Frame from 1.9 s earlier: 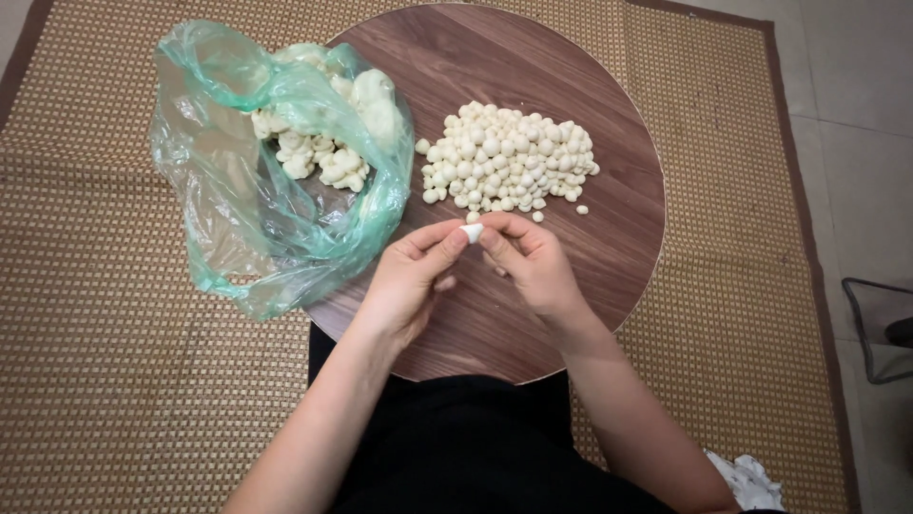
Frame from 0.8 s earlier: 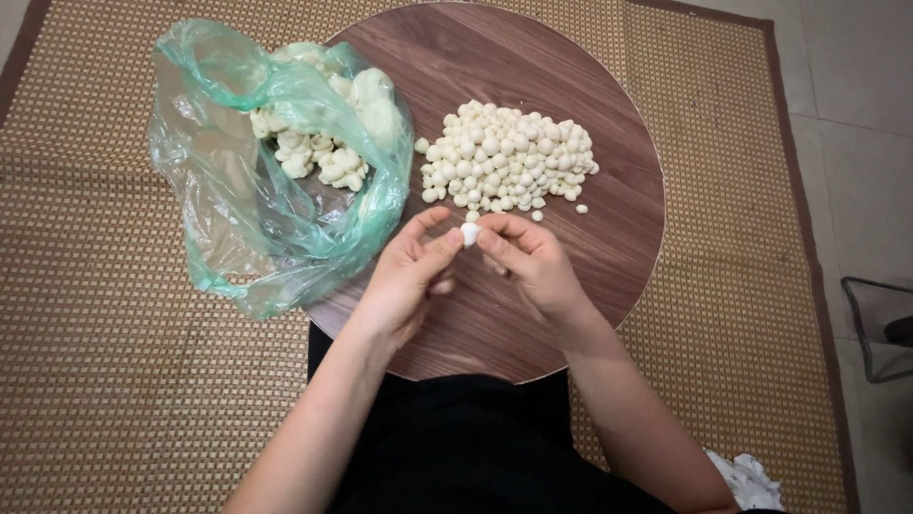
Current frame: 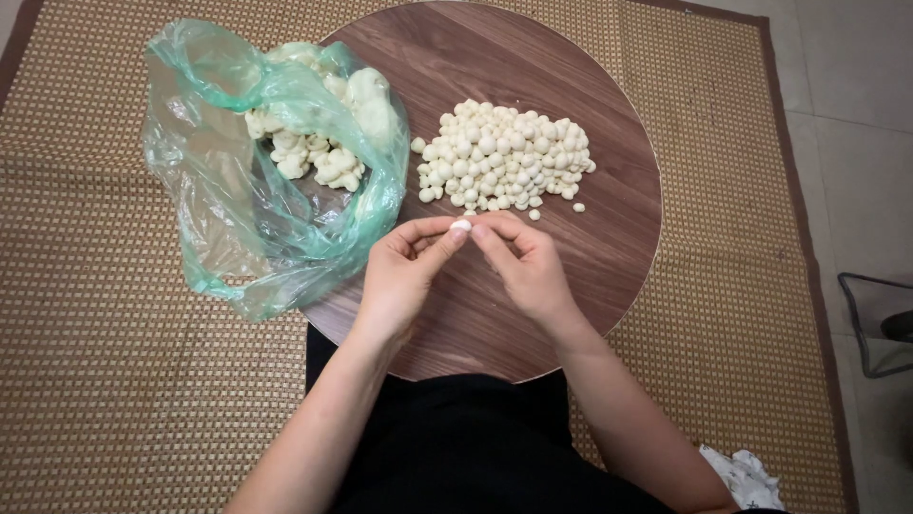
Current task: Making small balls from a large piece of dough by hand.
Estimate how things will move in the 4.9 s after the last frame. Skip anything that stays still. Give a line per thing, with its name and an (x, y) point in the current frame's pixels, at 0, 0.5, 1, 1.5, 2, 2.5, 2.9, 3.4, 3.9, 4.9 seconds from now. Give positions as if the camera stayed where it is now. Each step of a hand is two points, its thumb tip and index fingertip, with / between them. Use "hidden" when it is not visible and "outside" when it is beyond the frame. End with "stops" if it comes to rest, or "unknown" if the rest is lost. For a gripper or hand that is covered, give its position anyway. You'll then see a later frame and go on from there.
small white dough ball: (461, 226) (470, 235) (468, 225) (469, 225) (473, 223) (466, 223) (438, 219) (470, 225) (471, 231) hidden
left hand: (457, 233)/(459, 223) (455, 237)/(471, 226) (463, 236)/(464, 219) (465, 237)/(464, 216) (463, 232)/(467, 240) (466, 235)/(480, 236) (441, 227)/(459, 226) (469, 241)/(478, 225) (459, 235)/(475, 253) (449, 236)/(417, 218)
right hand: (481, 233)/(467, 225) (484, 239)/(466, 228) (484, 233)/(477, 227) (483, 232)/(472, 229) (480, 235)/(481, 234) (471, 239)/(477, 233) (487, 231)/(488, 222) (477, 237)/(472, 215) (483, 239)/(468, 219) (530, 149)/(530, 151)

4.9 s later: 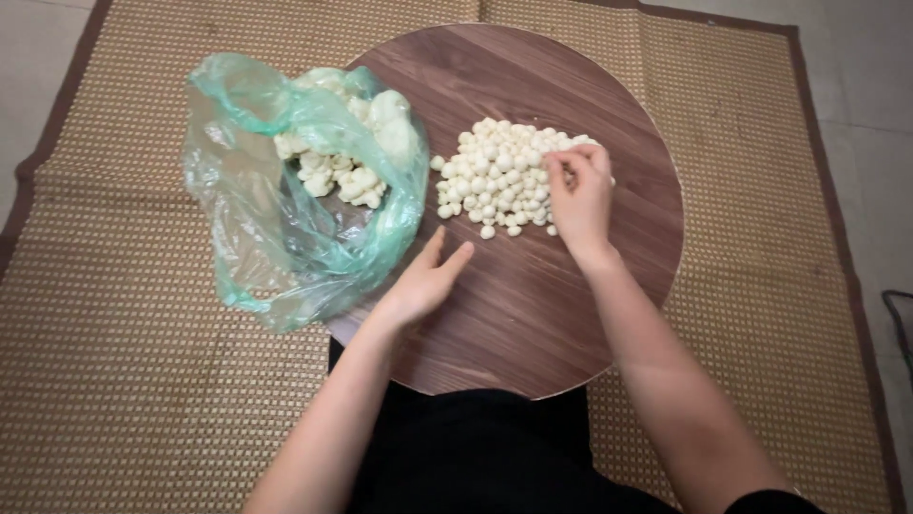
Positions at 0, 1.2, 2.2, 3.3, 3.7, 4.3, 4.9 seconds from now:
palm-sized lump of white dough: hidden hidden (334, 208) (482, 289) (482, 282) (463, 296) (467, 298)
small white dough ball: hidden hidden hidden hidden hidden (502, 249) (489, 263)
left hand: (468, 247)/(438, 228) (382, 240)/(398, 211) (359, 200)/(308, 182) (476, 241)/(500, 271) (477, 254)/(500, 268) (482, 244)/(486, 272) (475, 237)/(487, 269)
right hand: (549, 160)/(550, 161) (481, 245)/(501, 210) (494, 245)/(505, 220) (490, 264)/(485, 250) (542, 205)/(539, 198) (495, 256)/(518, 247) (475, 280)/(492, 258)

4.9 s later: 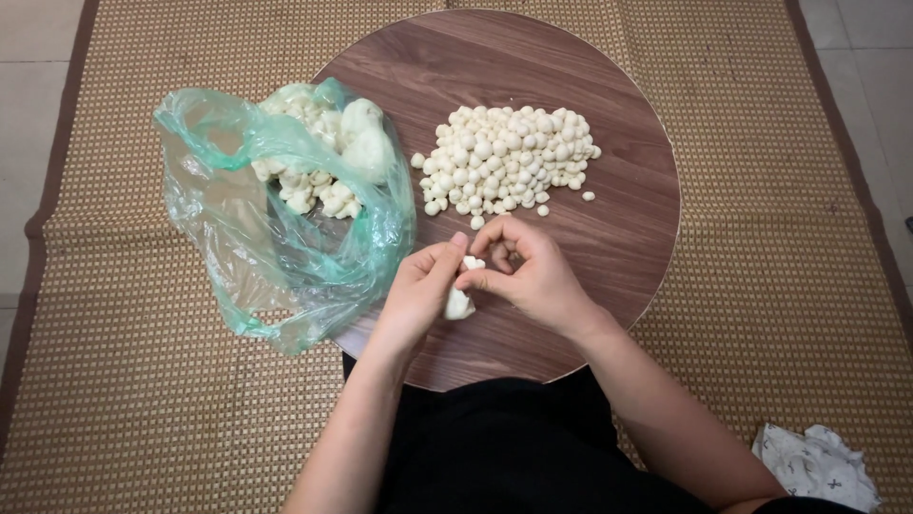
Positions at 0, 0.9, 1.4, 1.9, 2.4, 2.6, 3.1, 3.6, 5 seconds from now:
small white dough ball: (474, 263) (486, 256) (462, 241) (463, 254) (470, 233) (469, 234) (476, 245) (464, 232) (462, 231)
left hand: (457, 239)/(475, 268) (470, 246)/(482, 266) (451, 234)/(442, 222) (452, 231)/(469, 229) (458, 238)/(473, 228) (462, 243)/(466, 229) (462, 240)/(475, 246) (455, 238)/(458, 226) (456, 241)/(471, 240)
right hand: (460, 282)/(474, 258) (468, 265)/(488, 251) (477, 247)/(476, 241) (478, 254)/(465, 242) (487, 236)/(477, 231) (483, 241)/(474, 231) (491, 244)/(477, 236) (476, 242)/(468, 233) (474, 244)/(478, 238)

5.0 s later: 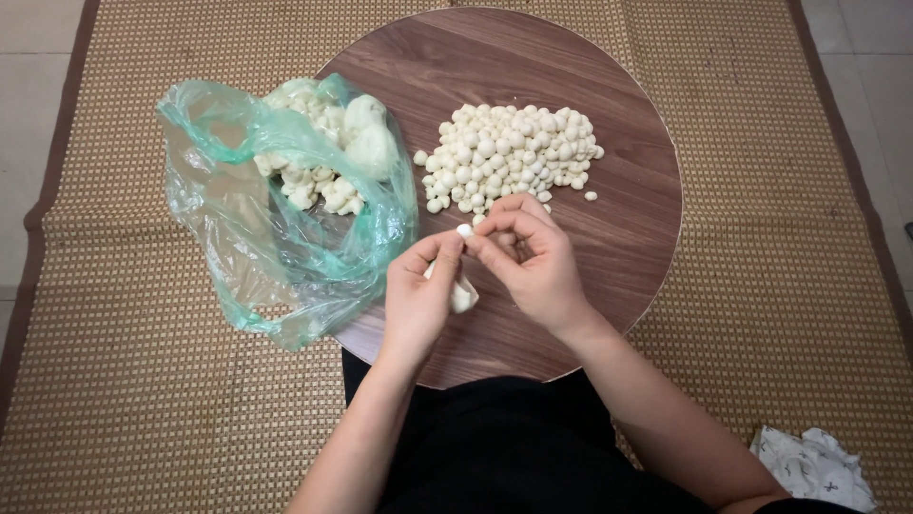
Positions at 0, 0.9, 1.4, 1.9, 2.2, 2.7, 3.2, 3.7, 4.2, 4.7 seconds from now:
palm-sized lump of white dough: (461, 293) (463, 294) (463, 297) (458, 295) (451, 291) (456, 294) (450, 285) (442, 279) (505, 313) (570, 391)
small white dough ball: (464, 230) (461, 231) (478, 236) (475, 240) (514, 231) (507, 225) (501, 220) (501, 220) hidden hidden
left hand: (456, 240)/(471, 240) (461, 239)/(475, 247) (472, 247)/(483, 237) (451, 231)/(474, 255) (422, 219)/(476, 229) (453, 236)/(479, 237) (440, 231)/(477, 232) (433, 225)/(472, 231) (506, 307)/(525, 273) (578, 384)/(593, 350)
right hand: (475, 243)/(479, 237) (476, 251)/(472, 220) (487, 236)/(470, 224) (468, 249)/(475, 240) (519, 208)/(515, 248) (517, 218)/(528, 170) (517, 239)/(531, 206) (482, 262)/(509, 215) (504, 336)/(509, 294) (574, 407)/(569, 366)

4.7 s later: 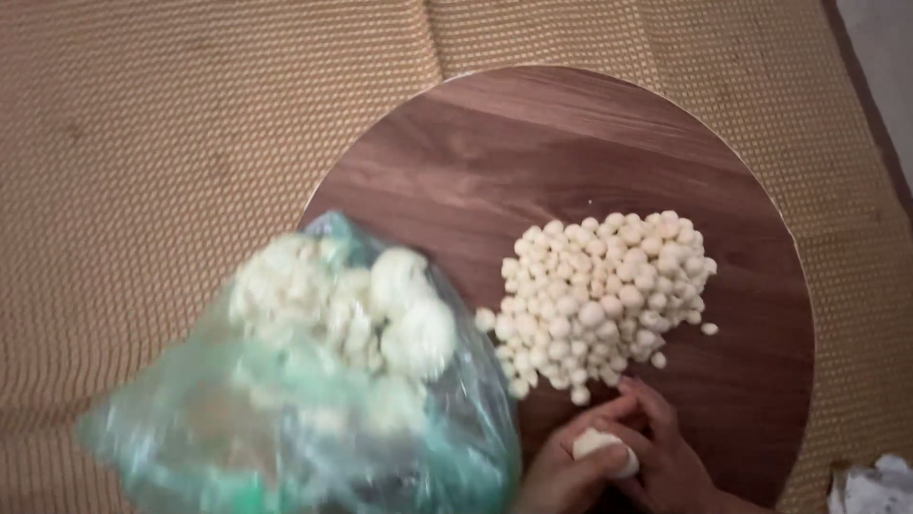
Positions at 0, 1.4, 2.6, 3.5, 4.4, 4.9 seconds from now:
palm-sized lump of white dough: (605, 453) (520, 267) (501, 273) (499, 272) stops
small white dough ball: hidden hidden (526, 203) (508, 223) (491, 224) (496, 215)
left hand: (617, 448)/(627, 403) (508, 247)/(521, 227) (507, 236)/(508, 205) (501, 228)/(504, 217) (471, 211)/(488, 224) (486, 218)/(495, 219)
right hand: (607, 468)/(602, 422) (512, 307)/(529, 251) (525, 211)/(530, 193) (502, 226)/(500, 209) (491, 232)/(493, 217) (502, 220)/(507, 214)

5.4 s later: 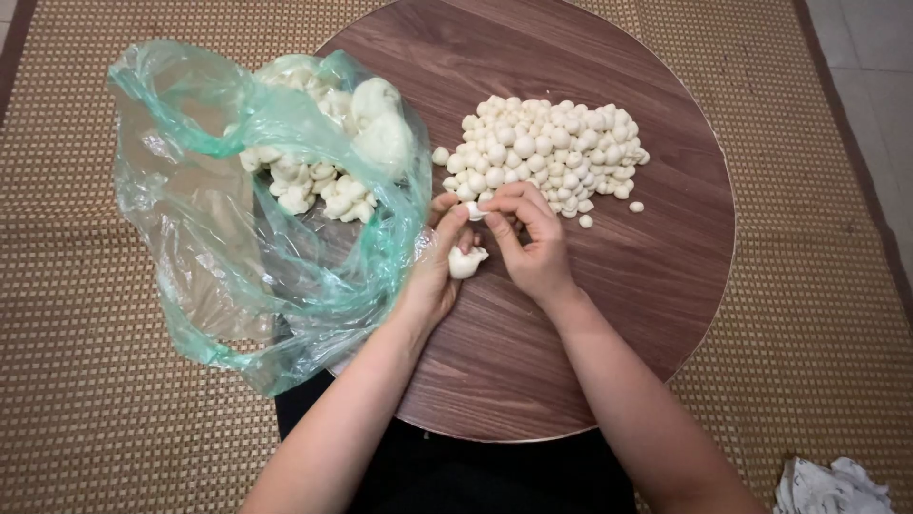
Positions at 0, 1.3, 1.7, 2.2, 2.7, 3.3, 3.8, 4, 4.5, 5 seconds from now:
left hand: (460, 210)/(457, 198) (465, 209)/(470, 202) (473, 214)/(475, 200) (462, 211)/(470, 184) (471, 215)/(474, 196) (469, 219)/(468, 200) (465, 217)/(485, 227) (463, 217)/(486, 221) (458, 213)/(472, 212) (461, 211)/(480, 206)

